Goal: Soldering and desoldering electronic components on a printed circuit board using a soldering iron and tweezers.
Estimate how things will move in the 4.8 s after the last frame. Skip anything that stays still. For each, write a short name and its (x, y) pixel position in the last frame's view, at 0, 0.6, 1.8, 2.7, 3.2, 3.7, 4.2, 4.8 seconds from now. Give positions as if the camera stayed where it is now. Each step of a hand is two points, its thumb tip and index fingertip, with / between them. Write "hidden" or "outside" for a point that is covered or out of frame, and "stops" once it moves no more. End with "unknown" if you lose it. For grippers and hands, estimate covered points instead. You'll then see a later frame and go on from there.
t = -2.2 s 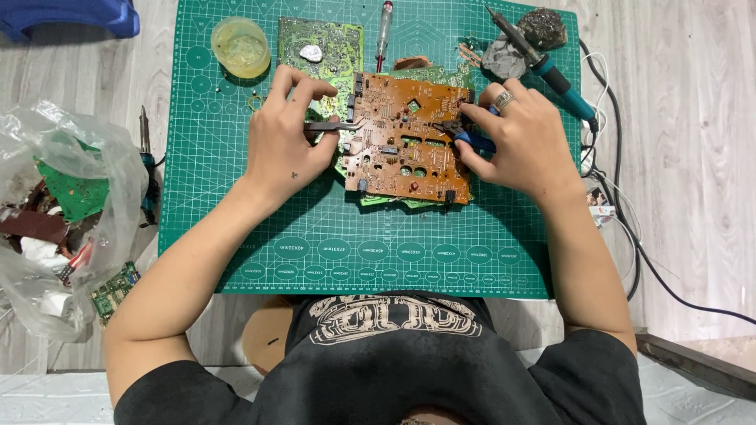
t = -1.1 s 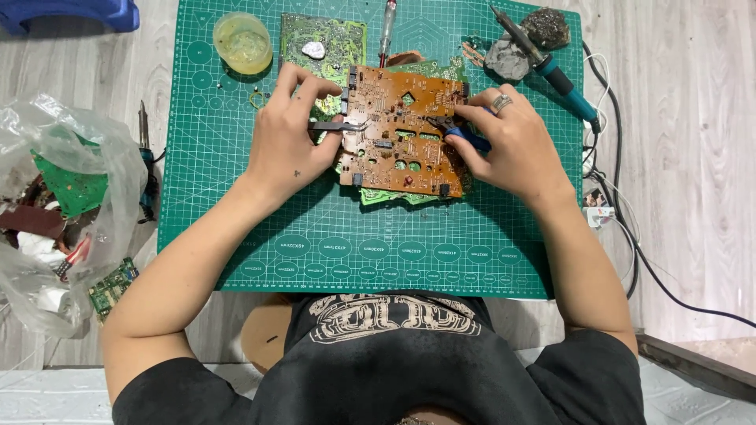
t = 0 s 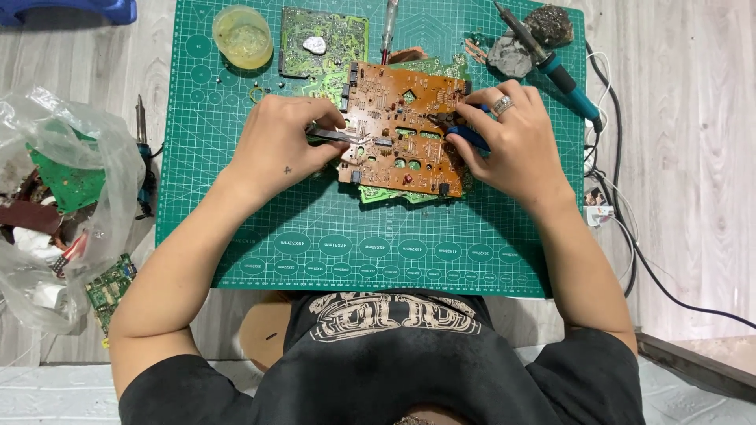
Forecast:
curved metal tweezers: (337, 136) (338, 134) (334, 127) (334, 130) (334, 128) (329, 121) (333, 127) (331, 130)
blue-handled cutting pliers: (462, 130) (458, 130) (454, 127) (481, 119) (447, 156) (437, 155) (436, 159) (434, 163)
left hand: (336, 143)/(340, 128) (339, 140)/(341, 126) (337, 135)/(338, 117) (338, 138)/(339, 119) (335, 135)/(338, 118) (327, 127)/(334, 114) (337, 133)/(339, 117) (332, 148)/(343, 109)
right hand: (449, 128)/(457, 108) (451, 132)/(452, 110) (449, 126)/(455, 113) (467, 116)/(472, 110) (431, 153)/(436, 129) (432, 162)/(430, 143) (431, 163)/(431, 149) (432, 167)/(431, 154)

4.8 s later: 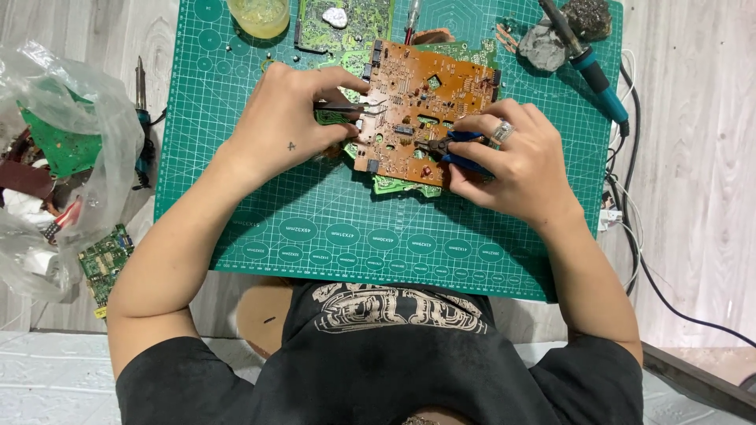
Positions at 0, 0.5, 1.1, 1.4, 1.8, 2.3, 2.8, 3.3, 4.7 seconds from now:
blue-handled cutting pliers: (456, 152) (452, 158) (446, 151) (446, 155) (445, 153) (447, 152) (448, 163) (437, 167) (467, 164)
left hand: (348, 127)/(364, 85) (349, 124)/(365, 88) (350, 121)/(363, 91) (350, 121)/(362, 93) (350, 119)/(362, 93) (351, 122)/(362, 94) (352, 121)/(364, 97) (346, 121)/(363, 100) (359, 126)/(368, 102)
right hand: (452, 157)/(454, 142) (446, 165)/(450, 149) (443, 156)/(449, 142) (440, 154)/(442, 128) (438, 154)/(446, 137) (447, 156)/(454, 145) (442, 163)/(449, 146) (430, 164)/(443, 151) (461, 163)/(469, 135)

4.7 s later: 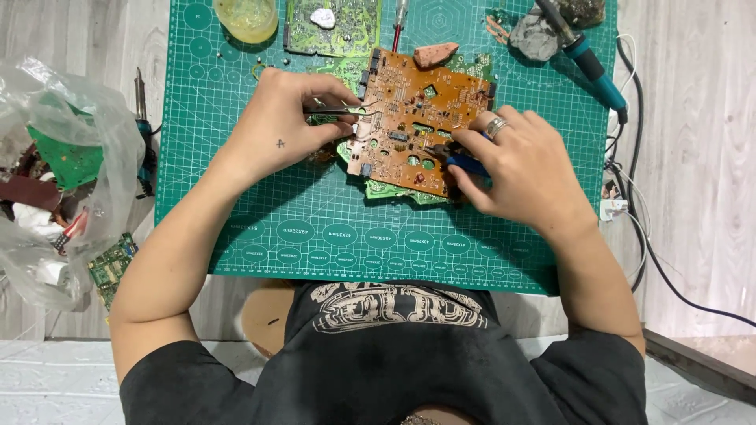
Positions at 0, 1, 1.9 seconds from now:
blue-handled cutting pliers: (459, 159) (443, 168) (448, 160)
right hand: (454, 159)/(460, 130) (443, 172)/(452, 141) (439, 163)/(450, 133)

